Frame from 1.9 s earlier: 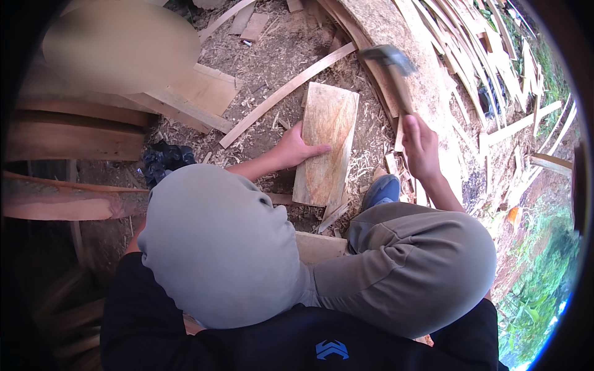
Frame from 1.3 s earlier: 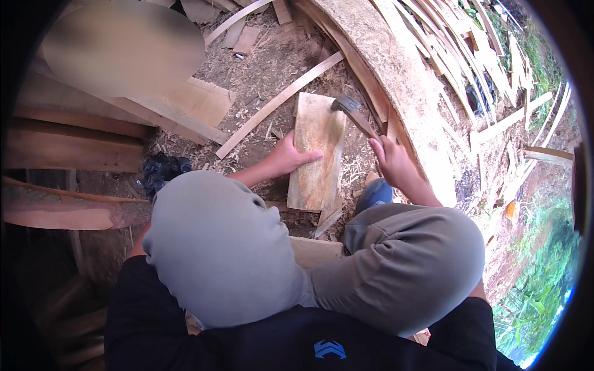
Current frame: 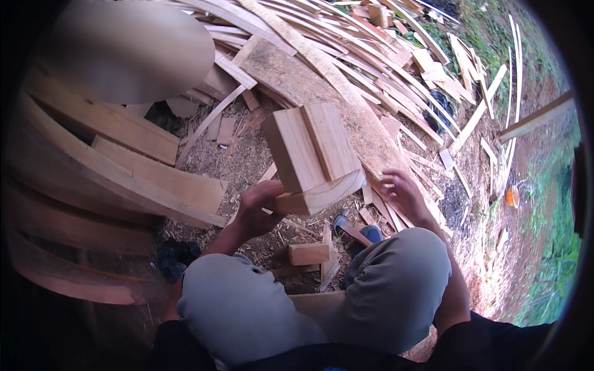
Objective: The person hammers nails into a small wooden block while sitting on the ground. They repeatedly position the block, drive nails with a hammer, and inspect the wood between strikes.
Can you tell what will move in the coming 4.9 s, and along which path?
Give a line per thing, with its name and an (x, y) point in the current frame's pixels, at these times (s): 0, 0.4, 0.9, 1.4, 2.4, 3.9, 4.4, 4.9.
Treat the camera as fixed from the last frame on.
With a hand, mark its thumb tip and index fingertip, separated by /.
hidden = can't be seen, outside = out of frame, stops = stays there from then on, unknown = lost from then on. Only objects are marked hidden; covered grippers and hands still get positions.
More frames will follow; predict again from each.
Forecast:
nailed wooden board assembly: (313, 160) (303, 169) (296, 159) (289, 139) (273, 93) (300, 235) (304, 231) (304, 232)
left hand: (288, 208)/(284, 191) (276, 202)/(271, 193) (266, 202)/(264, 187) (271, 195)/(261, 171) (273, 79)/(260, 81) (281, 203)/(282, 181) (272, 221)/(280, 205) (275, 222)/(280, 205)
right hand: (392, 182)/(379, 175) (364, 162)/(317, 145) (328, 119)/(300, 138) (303, 91)/(284, 115) (303, 62)/(296, 88) (290, 213)/(303, 221) (293, 213)/(299, 214) (291, 219)/(304, 216)

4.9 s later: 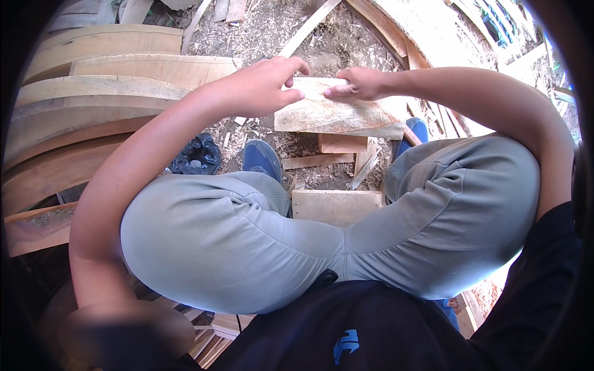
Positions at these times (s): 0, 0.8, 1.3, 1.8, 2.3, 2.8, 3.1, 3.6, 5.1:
nailed wooden board assembly: (339, 110) (338, 126) (338, 138) (340, 136) (341, 135) (342, 134) (341, 134) (341, 133) (341, 129)
left hand: (298, 93)/(305, 73) (298, 100)/(298, 76) (308, 121)/(303, 110) (312, 123)/(310, 115) (314, 124)/(310, 116) (314, 123)/(310, 115) (312, 123)/(309, 114) stops
right hand: (322, 94)/(340, 93) (320, 112)/(339, 110) (316, 124)/(335, 119) (318, 123)/(342, 116) (320, 123)/(345, 114) (320, 122)/(343, 112) (320, 123)/(343, 112) (321, 122)/(342, 110) (327, 118)/(339, 99)

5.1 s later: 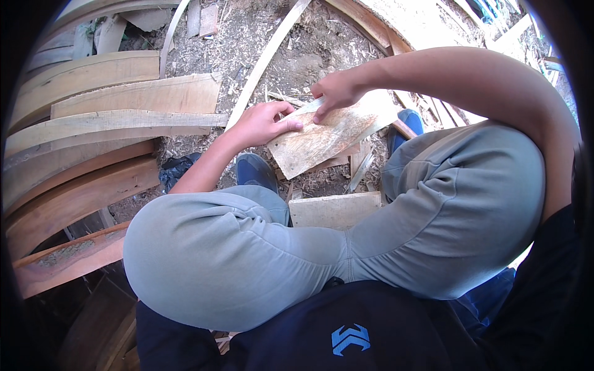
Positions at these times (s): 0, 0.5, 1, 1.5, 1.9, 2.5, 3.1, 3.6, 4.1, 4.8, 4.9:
nailed wooden board assembly: (330, 133) (330, 132) (326, 128) (319, 120) (314, 113) (301, 86) (304, 83) (302, 78) (283, 84) (297, 82) (298, 82)
small wooden block: (347, 151) (347, 151) (347, 151) (347, 151) (347, 151) (347, 151) (347, 151) (347, 151) (347, 151) (328, 149) (327, 149)
left hand: (303, 128)/(294, 118) (302, 127)/(294, 118) (299, 121)/(290, 115) (293, 120)/(284, 117) (286, 123)/(282, 120) (265, 82)/(259, 76) (304, 110)/(285, 48) (290, 120)/(274, 66) (280, 128)/(257, 79) (284, 126)/(266, 78) (285, 127)/(266, 78)
right hand: (315, 125)/(325, 102) (314, 123)/(324, 101) (310, 116)/(323, 90) (302, 92)/(314, 57) (310, 58)/(330, 65) (314, 28)/(336, 51) (318, 30)/(330, 45) (340, 15)/(350, 18) (353, 123)/(329, 103) (353, 156)/(321, 162) (351, 154)/(320, 161)

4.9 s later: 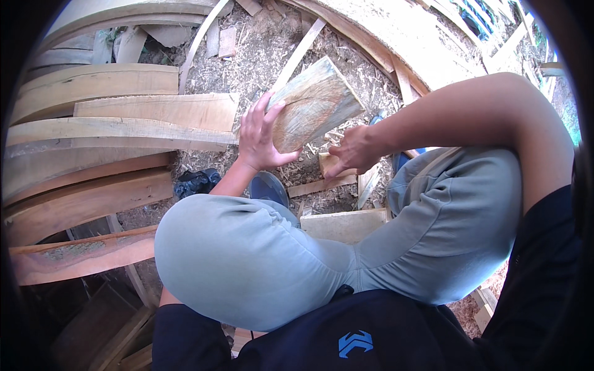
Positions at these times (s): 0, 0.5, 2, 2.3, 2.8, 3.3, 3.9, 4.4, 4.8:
right hand: (358, 174)/(330, 180) (356, 167)/(328, 180) (357, 162)/(329, 179) stops

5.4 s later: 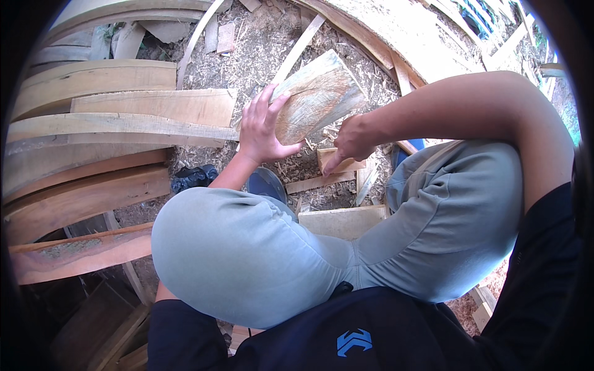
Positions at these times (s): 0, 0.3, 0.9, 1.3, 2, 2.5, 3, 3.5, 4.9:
right hand: (355, 158)/(326, 176) (355, 158)/(326, 176) (355, 157)/(326, 175) (354, 157)/(326, 176) (352, 173)/(322, 170) (347, 171)/(320, 157) (347, 172)/(318, 155) (347, 173)/(317, 164) (342, 174)/(315, 156)

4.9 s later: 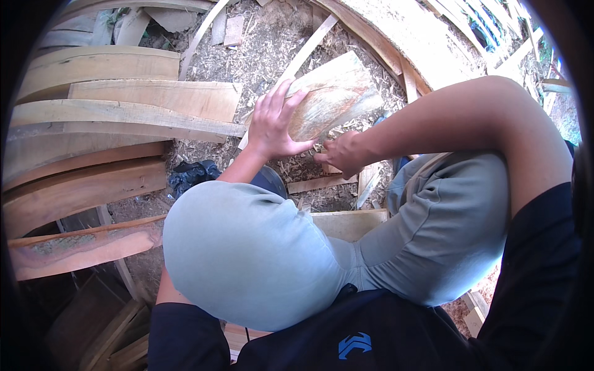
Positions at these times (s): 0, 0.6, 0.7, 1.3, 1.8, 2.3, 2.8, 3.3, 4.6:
nailed wooden board assembly: (325, 98) (322, 98) (322, 98) (323, 100) (307, 104) (316, 101) (318, 101) (319, 100) (331, 90)
small wooden block: (336, 164) (334, 164) (335, 163) (349, 179) outside (374, 70) (375, 79) (356, 80) (377, 85)
right hand: (347, 176)/(319, 157) (349, 176)/(324, 154) (349, 176)/(327, 155) (349, 195)/(317, 168) outside (360, 59)/(369, 59) (363, 73)/(379, 68) (360, 61)/(353, 52) (383, 107)/(361, 58)

